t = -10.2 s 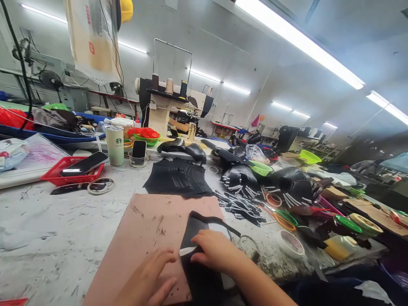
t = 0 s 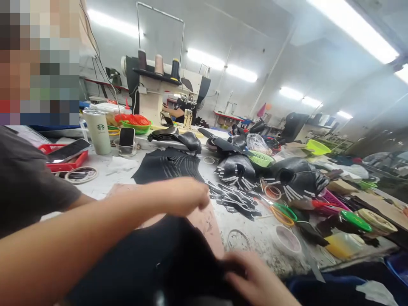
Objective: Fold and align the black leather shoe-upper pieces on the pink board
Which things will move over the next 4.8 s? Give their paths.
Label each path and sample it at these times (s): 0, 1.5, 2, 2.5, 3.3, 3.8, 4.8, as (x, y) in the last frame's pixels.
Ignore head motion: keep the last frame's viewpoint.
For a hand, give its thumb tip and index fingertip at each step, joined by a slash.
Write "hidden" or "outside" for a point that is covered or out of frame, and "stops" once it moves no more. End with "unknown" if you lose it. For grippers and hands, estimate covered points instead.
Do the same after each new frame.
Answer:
black leather shoe upper with white patches: (188, 281) hidden hidden (151, 218) stops
black fabric shaft panel: (131, 263) hidden hidden (146, 183) stops
curved black leather heel piece: hidden (235, 160) (234, 163) (214, 282) (213, 253) (212, 251) (241, 276)
right hand: (232, 270)/(222, 262) (220, 169)/(222, 168) (232, 169)/(230, 168) (204, 263)/(204, 270) (239, 272)/(228, 277) (246, 278)/(237, 280) (248, 255)/(239, 251)

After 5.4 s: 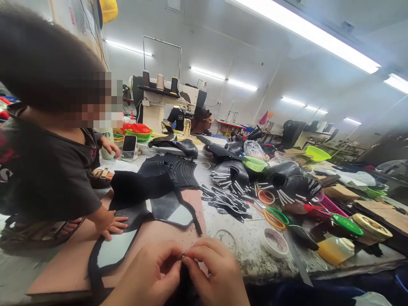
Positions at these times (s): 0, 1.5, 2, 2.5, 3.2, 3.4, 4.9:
black leather shoe upper with white patches: (143, 217) (139, 217) (145, 226) (187, 231) (162, 239) (174, 233) (169, 265)
curved black leather heel piece: (185, 285) (125, 246) (101, 245) (105, 269) (121, 263) (126, 270) (121, 272)
left hand: (182, 263)/(185, 273) (112, 244)/(118, 230) (88, 239)/(104, 224) (132, 233)/(152, 219) (134, 286)/(151, 264) (128, 303)/(151, 293) (136, 297)/(155, 279)
right hand: (189, 255)/(184, 262) (179, 207)/(166, 202) (176, 218)/(167, 213) (183, 230)/(183, 222) (172, 239)/(175, 235) (182, 245)/(186, 239) (181, 253)/(184, 252)

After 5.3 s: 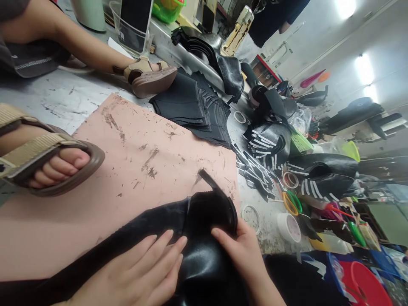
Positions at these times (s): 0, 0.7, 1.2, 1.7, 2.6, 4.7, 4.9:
black leather shoe upper with white patches: (207, 251) (208, 242) (209, 242) (206, 246) (208, 245) (342, 238) (240, 230)
curved black leather heel piece: (127, 238) (133, 232) (139, 222) (144, 222) (153, 238) hidden (122, 236)
left hand: (165, 292)/(181, 264) (178, 295)/(187, 263) (184, 274)/(192, 246) (183, 262)/(187, 245) (181, 239)/(184, 230) unknown
right hand: (213, 229)/(213, 216) (210, 224)/(209, 210) (212, 210)/(214, 188) (213, 211)/(217, 207) (218, 227)/(214, 214) outside/(370, 231) (266, 252)/(259, 244)

